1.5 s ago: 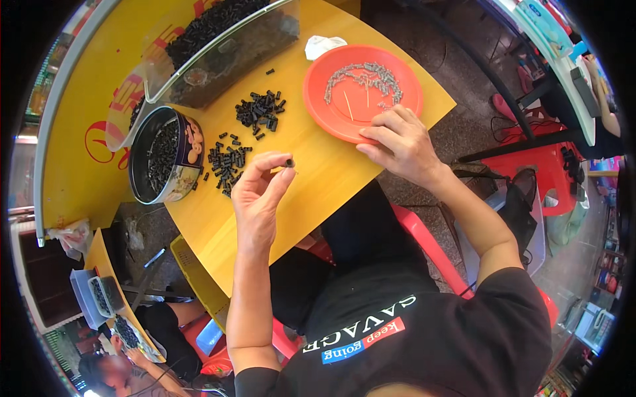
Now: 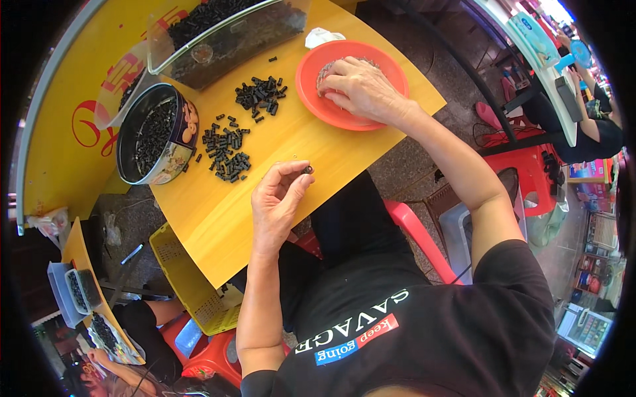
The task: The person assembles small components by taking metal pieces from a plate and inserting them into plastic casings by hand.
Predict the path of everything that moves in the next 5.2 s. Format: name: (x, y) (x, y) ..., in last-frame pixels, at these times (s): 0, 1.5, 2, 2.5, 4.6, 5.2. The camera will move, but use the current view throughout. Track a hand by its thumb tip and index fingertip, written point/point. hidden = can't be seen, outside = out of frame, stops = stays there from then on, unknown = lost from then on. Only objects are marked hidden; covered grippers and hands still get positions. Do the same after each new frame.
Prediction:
black plastic casing: (308, 170) (309, 171) (302, 166) (304, 170) (267, 187) (269, 185)
small black plastic insert: hidden hidden hidden hidden (266, 148) (271, 181)
left hand: (309, 178)/(307, 166) (309, 180)/(309, 167) (300, 173)/(299, 160) (303, 179)/(301, 166) (264, 196)/(263, 183) (268, 193)/(266, 182)
right hand: (332, 96)/(329, 90) (352, 94)/(352, 88) (355, 106)/(357, 99) (310, 158)/(300, 152) (272, 151)/(257, 142) (281, 181)/(273, 175)

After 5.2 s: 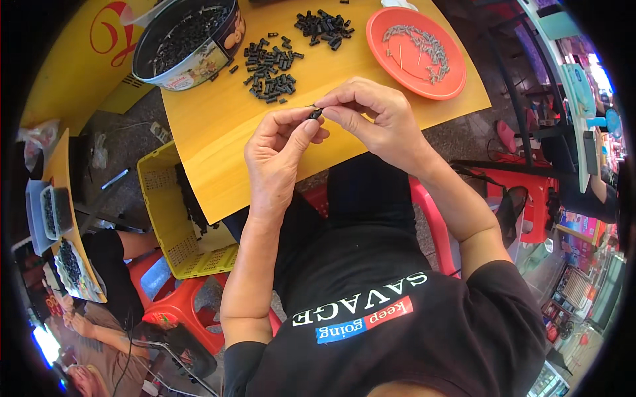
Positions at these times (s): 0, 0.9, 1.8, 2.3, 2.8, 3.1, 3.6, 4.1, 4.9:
black plastic casing: (315, 115) (333, 114) (359, 142) (275, 143) hidden hidden hidden hidden hidden
small black plastic insert: (320, 110) (342, 107) hidden hidden hidden hidden hidden hidden hidden
black plastic casing: hidden hidden hidden hidden hidden hidden hidden (333, 64) (319, 107)
left hand: (313, 123)/(311, 110) (330, 123)/(329, 110) (356, 149)/(360, 129) (274, 149)/(271, 132) (171, 212)/(158, 204) (161, 204)/(146, 191) (272, 142)/(272, 124) (302, 129)/(305, 115) (313, 118)/(311, 99)
right hand: (332, 113)/(325, 105) (354, 114)/(344, 106) (372, 125)/(362, 143) (334, 117)/(312, 126) (351, 42)/(349, 40) (347, 55)/(346, 51) (340, 58)/(342, 54) (342, 61)/(339, 53) (334, 107)/(317, 103)

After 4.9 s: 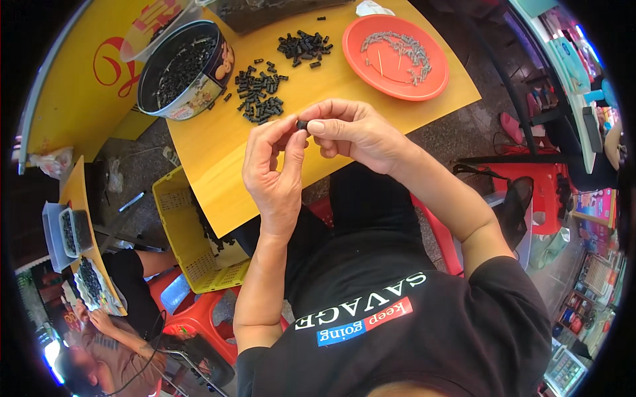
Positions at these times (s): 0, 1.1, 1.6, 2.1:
black plastic casing: (302, 125) (337, 123) (354, 124) (343, 123)
left hand: (298, 135)/(294, 118) (338, 131)/(333, 117) (349, 134)/(349, 124) (342, 130)/(340, 121)
right hand: (314, 123)/(301, 121) (349, 126)/(340, 117) (371, 129)/(367, 120) (382, 60)/(379, 54)

